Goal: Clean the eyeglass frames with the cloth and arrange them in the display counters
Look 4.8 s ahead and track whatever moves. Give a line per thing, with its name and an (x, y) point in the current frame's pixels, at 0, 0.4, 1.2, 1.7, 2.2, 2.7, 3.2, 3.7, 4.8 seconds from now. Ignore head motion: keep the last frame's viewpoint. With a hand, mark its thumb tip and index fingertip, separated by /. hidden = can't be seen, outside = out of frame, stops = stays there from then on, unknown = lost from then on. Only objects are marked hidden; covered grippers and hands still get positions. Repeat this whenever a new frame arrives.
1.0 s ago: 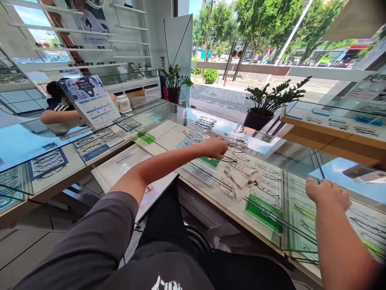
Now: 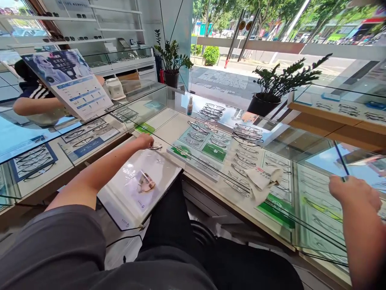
black-rimmed eyeglass frame: (155, 148) (162, 143) (163, 144) (165, 145) (160, 144) (160, 144) (161, 139) stops
bunch of thin dark eyeglass frames: (247, 137) (247, 137) (247, 137) (247, 137) (247, 137) (247, 137) (247, 137) (247, 137) (222, 147)
left hand: (150, 147)/(151, 147) (158, 142)/(159, 143) (160, 140)/(161, 138) (166, 139)/(165, 139) (162, 143)/(159, 130) (163, 149)/(156, 137) (162, 184)/(160, 180) (248, 144)/(240, 145) (220, 151)/(218, 152)
right hand: (331, 172)/(349, 181) (336, 173)/(348, 179) (336, 172)/(351, 179) (336, 172)/(352, 178) (336, 171)/(352, 178) (336, 172)/(351, 178) (333, 172)/(346, 177) (329, 172)/(341, 174) (330, 171)/(341, 174)

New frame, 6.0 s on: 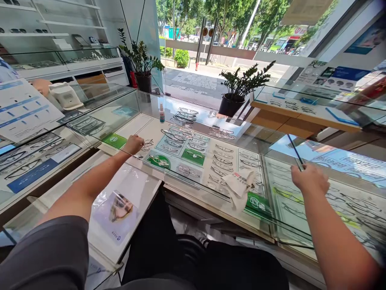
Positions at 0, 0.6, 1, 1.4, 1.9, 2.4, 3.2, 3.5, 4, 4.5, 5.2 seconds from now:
bunch of thin dark eyeglass frames: (145, 144) (150, 140) (150, 140) (150, 139) (149, 139) stops
left hand: (143, 146)/(143, 147) (148, 137)/(150, 139) (147, 139)/(149, 140) (154, 139)/(147, 134) (157, 139)/(147, 133) (160, 138)/(147, 131) (156, 142)/(144, 131) (155, 142)/(143, 131) (143, 155)/(141, 153) (138, 193)/(136, 193) (214, 138)/(207, 142)
right hand: (295, 162)/(303, 166) (297, 165)/(306, 167) (298, 165)/(307, 168) (298, 165)/(307, 168) (298, 165)/(306, 167) (298, 165)/(306, 168) (297, 164)/(306, 167) (297, 164)/(305, 167) (293, 162)/(300, 164) (288, 163)/(296, 163) (287, 162)/(294, 163)

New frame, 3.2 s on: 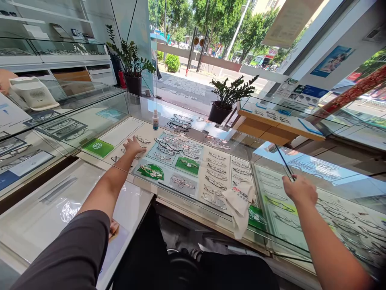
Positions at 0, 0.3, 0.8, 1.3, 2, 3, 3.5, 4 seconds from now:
bunch of thin pinkish metal eyeglass frames: (217, 143) (217, 143) (217, 143) (217, 143) (217, 143) (214, 140) (205, 158) (121, 206)
left hand: (146, 149)/(133, 136) (146, 149)/(133, 136) (133, 164)/(130, 162) (126, 214)/(124, 215) (211, 148)/(204, 152) (208, 142)/(212, 138) (193, 155)/(201, 153) (109, 205)/(121, 201)
right hand: (286, 174)/(292, 176) (285, 174)/(291, 176) (281, 172)/(287, 173) (277, 172)/(283, 172) (276, 172)/(282, 172) (278, 172)/(283, 172) (278, 169)/(284, 165) (281, 170)/(287, 171)

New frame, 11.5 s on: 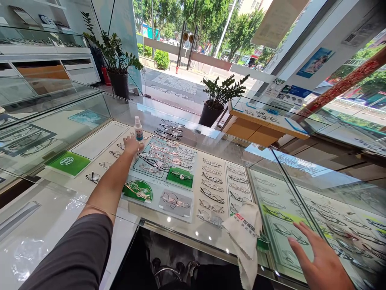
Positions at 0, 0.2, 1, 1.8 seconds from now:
right hand: (290, 235)/(291, 223) (290, 235)/(291, 223) (286, 228)/(282, 215) (282, 226)/(278, 212)

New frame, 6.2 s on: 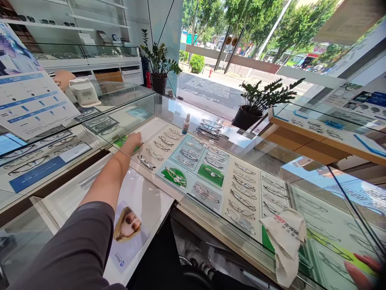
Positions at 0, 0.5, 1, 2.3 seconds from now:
bunch of thin metal eyeglass frames: (136, 145) (129, 142) (129, 142) hidden
left hand: (141, 146)/(140, 138) (144, 143)/(140, 137) (146, 145)/(142, 140) (201, 141)/(204, 134)

